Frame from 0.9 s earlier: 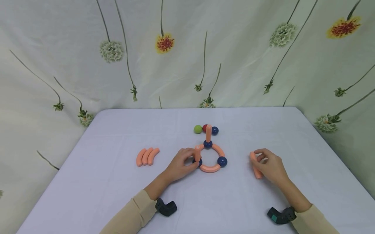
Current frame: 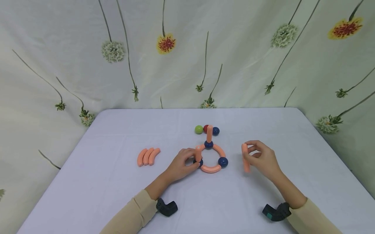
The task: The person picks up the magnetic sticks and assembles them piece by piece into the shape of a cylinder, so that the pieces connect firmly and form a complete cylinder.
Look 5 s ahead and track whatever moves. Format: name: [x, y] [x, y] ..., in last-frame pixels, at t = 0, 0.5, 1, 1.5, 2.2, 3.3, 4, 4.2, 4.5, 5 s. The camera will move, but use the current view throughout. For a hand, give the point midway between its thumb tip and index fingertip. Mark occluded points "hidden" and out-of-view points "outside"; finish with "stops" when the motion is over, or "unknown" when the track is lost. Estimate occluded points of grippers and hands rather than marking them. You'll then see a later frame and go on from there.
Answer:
straight peach magnetic stick: [246, 158] [229, 151] [226, 150] [227, 151] [226, 151] [214, 156] stops
left hand: [193, 161] [193, 161] [193, 161] [193, 161] [193, 161] [185, 152] stops
right hand: [236, 149] [222, 143] [219, 145] [219, 147] [215, 156] [206, 165] [215, 145] [215, 135] [213, 129] [208, 131]

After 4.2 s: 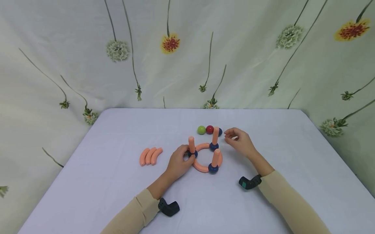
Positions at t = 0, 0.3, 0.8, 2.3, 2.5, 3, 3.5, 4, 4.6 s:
blue magnetic ball: [220, 132] [220, 132] [220, 131] [230, 129] [231, 131] [228, 134] [224, 140] [220, 146] [218, 147]
right hand: [218, 136] [215, 130] [211, 132] [222, 130] [222, 131] [220, 135] [216, 141] [212, 147] [209, 151]

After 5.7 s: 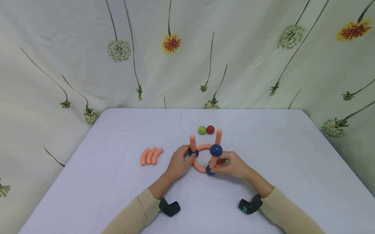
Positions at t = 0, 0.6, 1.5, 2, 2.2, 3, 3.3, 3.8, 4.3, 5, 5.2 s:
magnetic ring assembly of peach sticks and blue balls: [207, 157] [207, 159] [212, 158] [212, 158] [213, 158] [212, 159] [208, 157] [206, 157] [204, 156] [200, 155] [200, 155]
straight peach magnetic stick: [213, 161] [208, 164] [207, 161] [207, 160] [206, 160] [204, 160] [196, 158] [192, 156] [191, 154] [186, 150] [186, 149]
blue magnetic ball: [216, 151] [211, 154] [208, 150] [208, 148] [208, 148] [205, 149] [196, 146] [191, 145] [189, 143] [184, 137] [184, 137]
left hand: [187, 150] [187, 150] [193, 155] [194, 159] [196, 163] [199, 163] [192, 160] [188, 160] [187, 158] [181, 154] [181, 154]
right hand: [203, 167] [199, 170] [197, 167] [197, 166] [197, 166] [206, 164] [217, 161] [218, 144] [210, 129] [204, 129] [203, 129]

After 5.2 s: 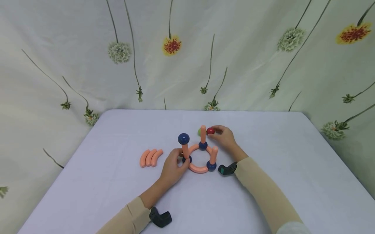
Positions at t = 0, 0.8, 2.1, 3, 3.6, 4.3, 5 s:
red magnetic ball: [211, 131] [215, 133] [217, 141] [217, 144] [210, 146] [209, 152] [207, 156]
right hand: [203, 131] [206, 133] [208, 142] [205, 157] [200, 164] [199, 167] [196, 170]

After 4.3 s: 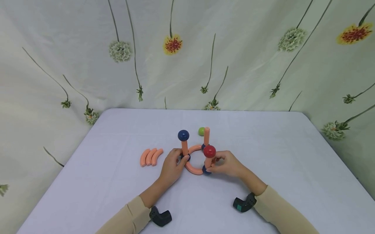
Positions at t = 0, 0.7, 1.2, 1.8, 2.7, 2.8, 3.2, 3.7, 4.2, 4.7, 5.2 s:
straight peach magnetic stick: [185, 148] [186, 146] [190, 142] [194, 138] stops
blue magnetic ball: [183, 135] [186, 133] [190, 129] [195, 125] stops
red magnetic ball: [210, 151] [207, 155] [204, 156] stops
left hand: [181, 154] [182, 153] [185, 148] [189, 145] [191, 145] [191, 145] [191, 145] [190, 145] [175, 150] [153, 148] [153, 153]

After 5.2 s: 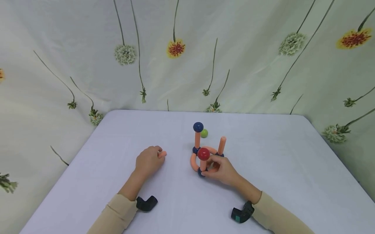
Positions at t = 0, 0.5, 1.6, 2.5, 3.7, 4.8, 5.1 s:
curved peach magnetic stick: [161, 155] [163, 156] [179, 145] [188, 137] [194, 138] stops
left hand: [155, 153] [158, 155] [176, 141] [184, 132] [189, 133] stops

